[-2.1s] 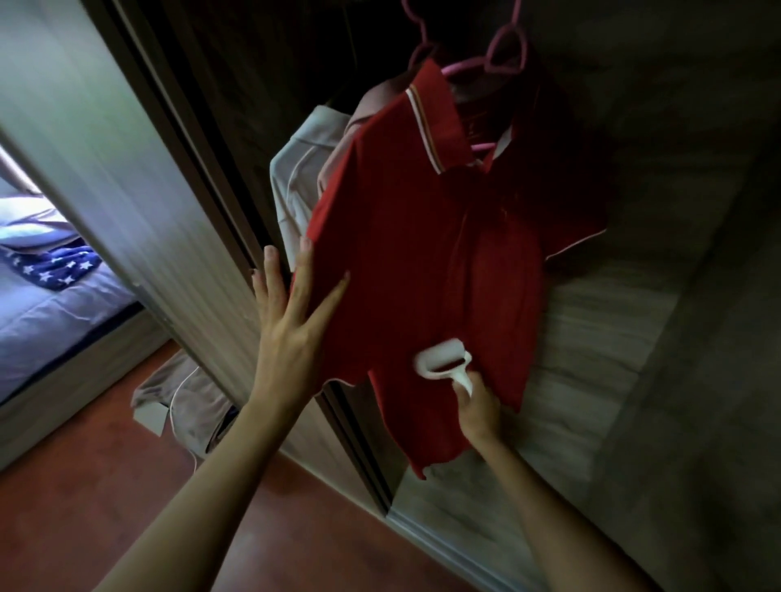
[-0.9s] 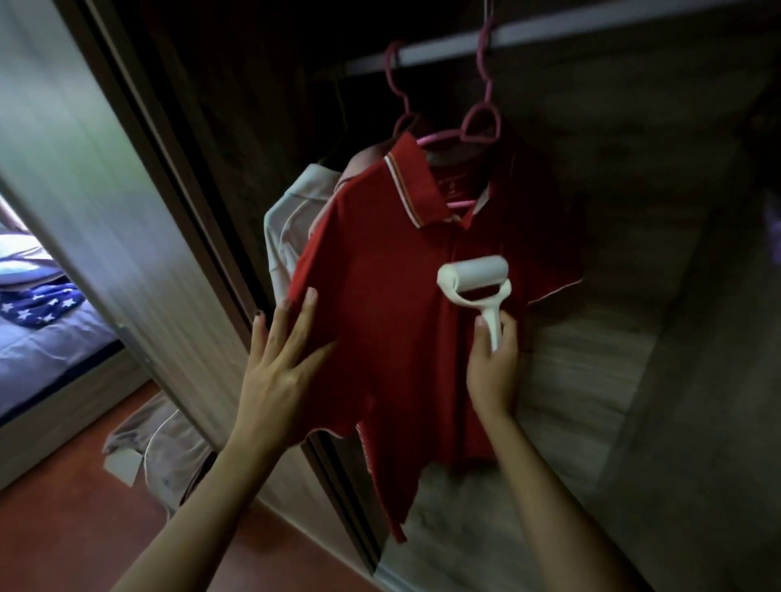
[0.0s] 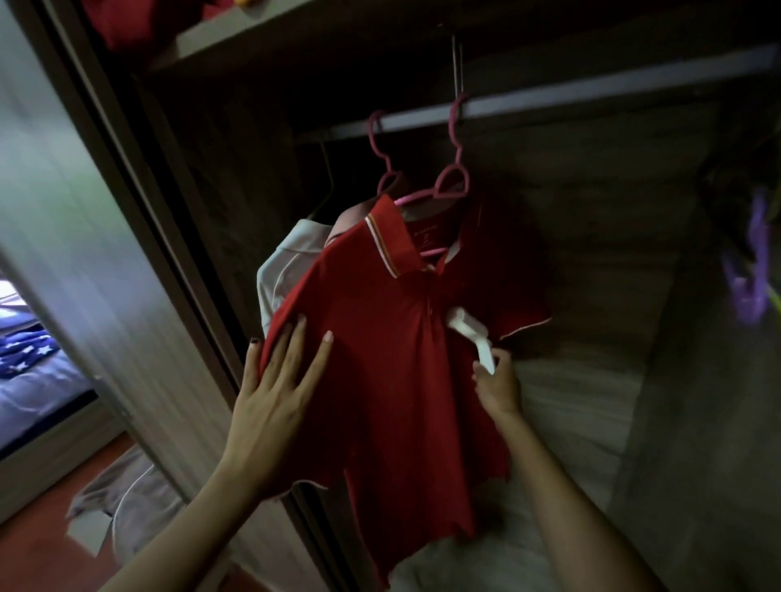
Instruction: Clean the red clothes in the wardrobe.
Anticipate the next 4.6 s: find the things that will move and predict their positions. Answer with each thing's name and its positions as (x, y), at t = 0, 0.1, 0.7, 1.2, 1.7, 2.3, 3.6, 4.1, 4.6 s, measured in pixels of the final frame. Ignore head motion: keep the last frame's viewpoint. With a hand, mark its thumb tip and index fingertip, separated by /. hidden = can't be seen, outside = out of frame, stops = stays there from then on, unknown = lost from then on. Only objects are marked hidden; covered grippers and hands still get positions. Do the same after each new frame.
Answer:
white lint roller: (472, 333) (473, 341) (477, 396) (470, 426) (422, 433) (401, 513) (466, 422) (505, 322) (488, 383)
red polo shirt on pink hanger: (397, 366) (398, 367) (397, 354) (410, 347) (414, 346) (419, 343) (423, 346) (418, 334) (416, 353)
left hand: (332, 507)/(319, 346) (330, 502)/(319, 341) (323, 443)/(322, 336) (332, 447)/(332, 340) (340, 426)/(338, 341) (332, 425)/(342, 345) (339, 420)/(350, 346) (340, 421)/(347, 339) (343, 445)/(344, 347)
right hand: (478, 365)/(485, 356) (479, 373)/(486, 364) (483, 425)/(490, 415) (468, 455)/(476, 444) (431, 478)/(441, 454) (423, 543)/(424, 517) (478, 461)/(487, 441) (504, 370)/(520, 352) (493, 412)/(500, 398)

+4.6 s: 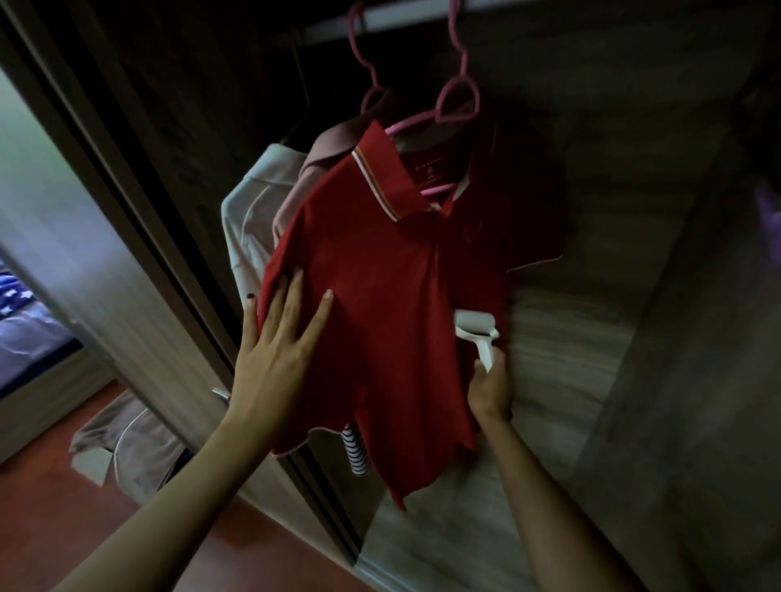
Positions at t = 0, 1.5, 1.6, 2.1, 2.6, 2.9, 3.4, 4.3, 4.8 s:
white lint roller: (477, 332) (402, 405) (407, 402) (425, 369) (377, 479) outside hidden hidden hidden
red polo shirt on pink hanger: (400, 299) (416, 296) (415, 298) (413, 303) (401, 318) (419, 153) stops
left hand: (322, 393)/(321, 291) (330, 383)/(334, 296) (340, 397)/(332, 297) (339, 403)/(330, 310) (310, 429)/(328, 361) (322, 528)/(369, 466) unknown
right hand: (480, 361)/(488, 347) (420, 436)/(424, 414) (425, 436)/(429, 412) (441, 388)/(457, 373) (437, 481)/(453, 480) outside unknown

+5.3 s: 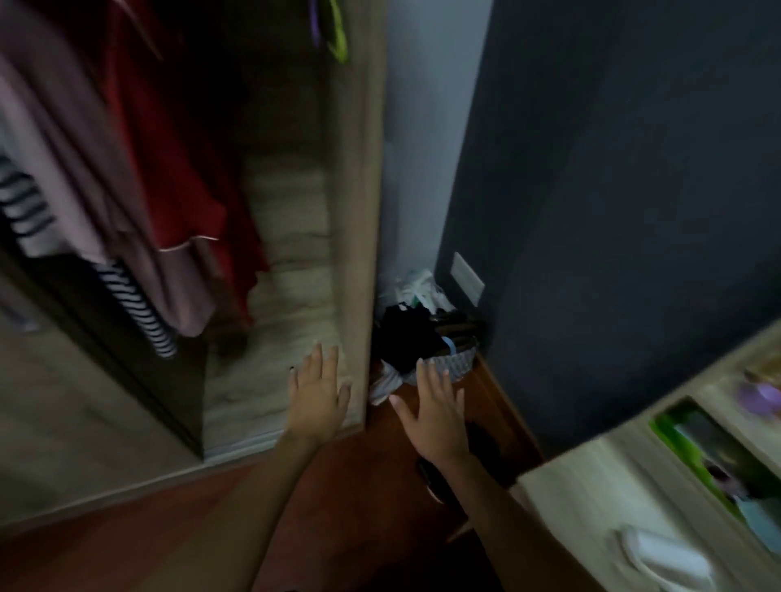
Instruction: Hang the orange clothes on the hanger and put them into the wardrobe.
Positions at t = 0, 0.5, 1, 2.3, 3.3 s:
left hand: (348, 377)/(330, 346) (103, 40)/outside outside outside outside
right hand: (395, 393)/(422, 357) (140, 24)/outside outside outside outside

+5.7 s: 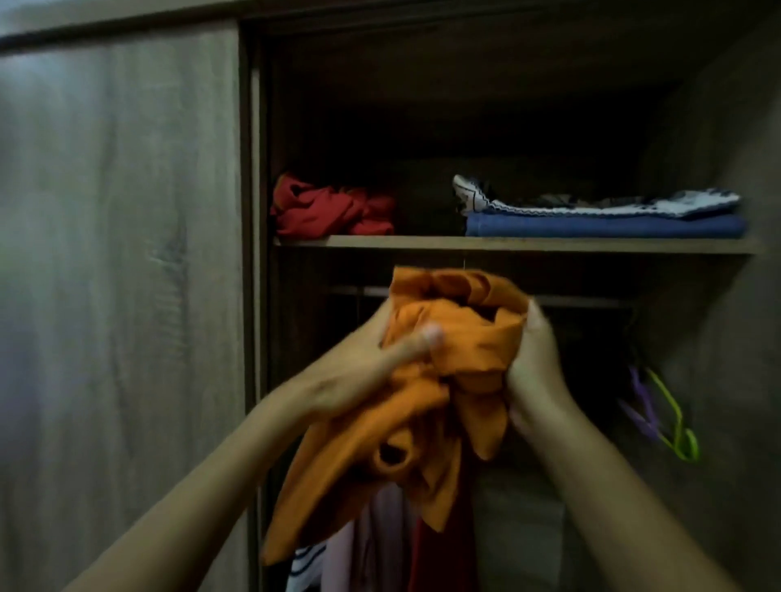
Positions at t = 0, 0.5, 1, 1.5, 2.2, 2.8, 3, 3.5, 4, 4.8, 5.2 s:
orange long-sleeved shirt: (415, 391) (399, 560) outside outside outside outside outside outside outside outside outside
left hand: (450, 322)/(441, 283) (340, 477)/(367, 501) (414, 520)/(409, 557) (396, 509)/(405, 533) outside/(445, 532) (423, 516)/(421, 477) (410, 508)/(410, 477) (425, 516)/(424, 492) (415, 538)/(408, 552) (328, 515)/(343, 508) (384, 424)/(382, 455)
right hand: (499, 308)/(485, 295) (495, 479)/(490, 504) outside/(448, 507) (496, 526)/(475, 531) (493, 474)/(484, 485) (480, 591)/(469, 589) outside outside/(420, 591) (446, 538)/(458, 553) (539, 488)/(515, 488) (556, 449)/(540, 454)

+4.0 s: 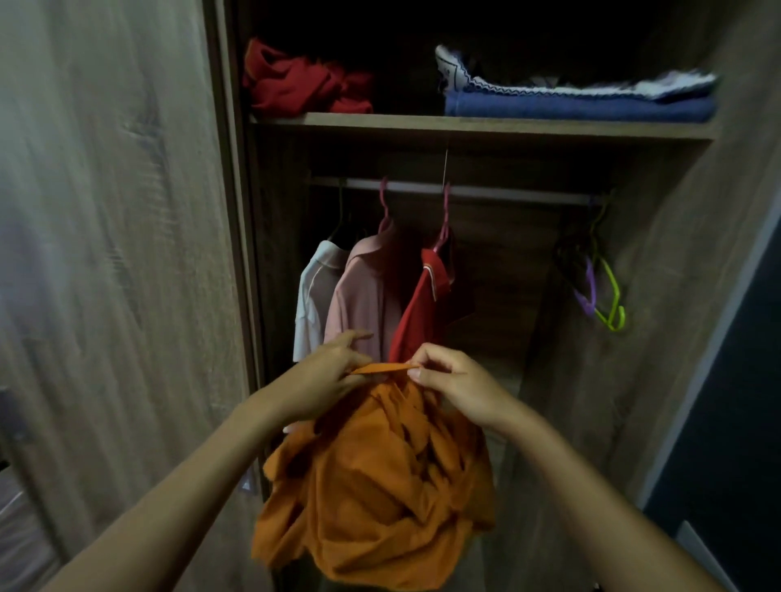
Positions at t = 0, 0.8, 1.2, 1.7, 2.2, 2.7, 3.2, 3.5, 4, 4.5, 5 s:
orange long-sleeved shirt: (381, 476) (398, 461) (397, 429) (395, 391) (429, 333) (442, 312) (420, 322) (406, 350) (360, 399) (308, 396) (295, 407)
purple plastic hanger: (588, 289) (588, 289) (588, 289) (588, 289) (561, 286) (541, 284) (525, 257) (494, 275) (460, 233) (409, 291) (357, 278)
left hand: (381, 372)/(377, 385) (313, 362)/(326, 358) (358, 288)/(356, 314) (412, 238)/(414, 264) (456, 222)/(455, 246) (448, 218)/(448, 237) (438, 221)/(439, 241) (411, 236)/(417, 258) (377, 285)/(379, 305) (329, 274)/(340, 298) (323, 289)/(334, 307)
right hand: (405, 371)/(414, 382) (485, 342)/(465, 341) (504, 314)/(490, 318) (467, 357)/(477, 358) (546, 272)/(573, 251) (538, 232)/(558, 230) (533, 218)/(528, 222) (480, 234)/(483, 259) (474, 240)/(467, 257) (454, 292)/(439, 304) (414, 279)/(399, 297)

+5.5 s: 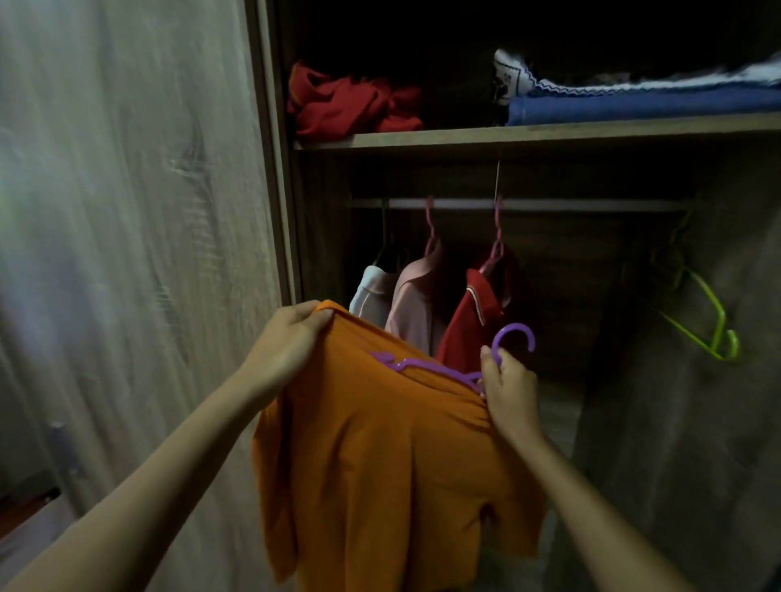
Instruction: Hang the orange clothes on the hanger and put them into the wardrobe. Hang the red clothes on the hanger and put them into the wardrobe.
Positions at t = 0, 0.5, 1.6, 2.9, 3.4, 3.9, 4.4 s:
red polo shirt on pink hanger: (473, 323) (473, 323) (473, 323) (483, 360) (470, 387) (474, 364) (474, 364)
orange long-sleeved shirt: (384, 458) (428, 464) (485, 460) (554, 367) (532, 391) (537, 379) (537, 379)
purple plastic hanger: (464, 376) (487, 352) (534, 330) (547, 227) (547, 240) (547, 240) hidden
left hand: (331, 302)/(346, 324) (373, 305)/(376, 310) (455, 355)/(447, 384) (474, 330)/(476, 280) (463, 346)/(473, 287) (466, 299)/(453, 245) (389, 96)/(364, 66)
right hand: (487, 348)/(482, 375) (481, 310)/(481, 333) (521, 348)/(535, 341) (541, 253)/(531, 268) (551, 307)/(564, 279) (523, 289)/(563, 238) (391, 96)/(402, 64)

